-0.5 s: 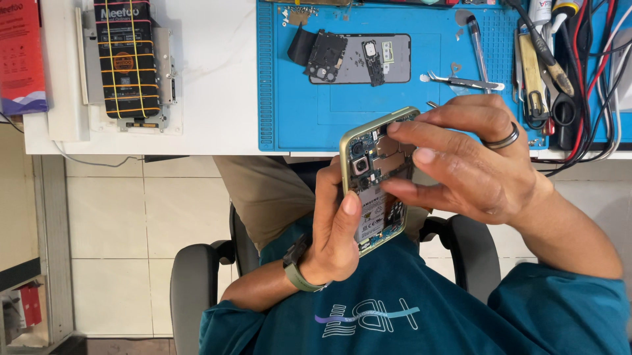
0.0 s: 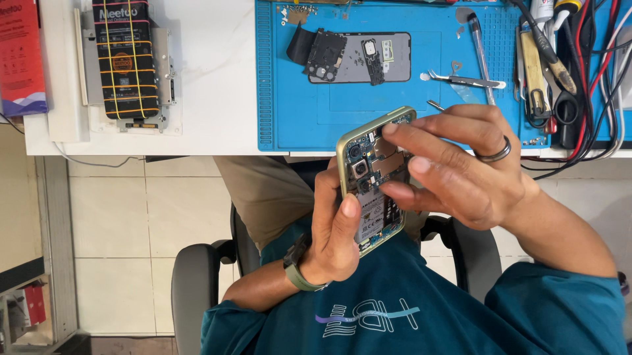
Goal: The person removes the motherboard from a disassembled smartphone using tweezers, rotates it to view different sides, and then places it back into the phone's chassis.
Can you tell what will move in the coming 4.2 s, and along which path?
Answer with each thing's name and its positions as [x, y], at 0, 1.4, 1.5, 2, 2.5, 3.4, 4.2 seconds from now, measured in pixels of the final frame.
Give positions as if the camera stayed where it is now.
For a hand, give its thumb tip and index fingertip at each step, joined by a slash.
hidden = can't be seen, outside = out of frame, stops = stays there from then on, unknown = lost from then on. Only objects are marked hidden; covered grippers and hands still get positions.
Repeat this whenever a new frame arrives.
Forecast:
open smartphone chassis with green frame: [377, 183] [373, 182] [375, 182] [379, 187] [381, 185] [372, 180] [375, 213]
phone motherboard with cameras and metal shields: [379, 156] [374, 144] [376, 142] [381, 150] [381, 153] [372, 149] [380, 182]
left hand: [348, 210]/[363, 178] [335, 192]/[354, 166] [338, 194]/[359, 169] [345, 207]/[363, 174] [349, 203]/[366, 172] [347, 203]/[357, 166] [350, 238]/[365, 198]
right hand: [387, 193]/[418, 169] [405, 173]/[426, 147] [390, 178]/[396, 157] [398, 185]/[403, 166] [383, 184]/[403, 149] [382, 180]/[420, 129] [390, 206]/[415, 168]

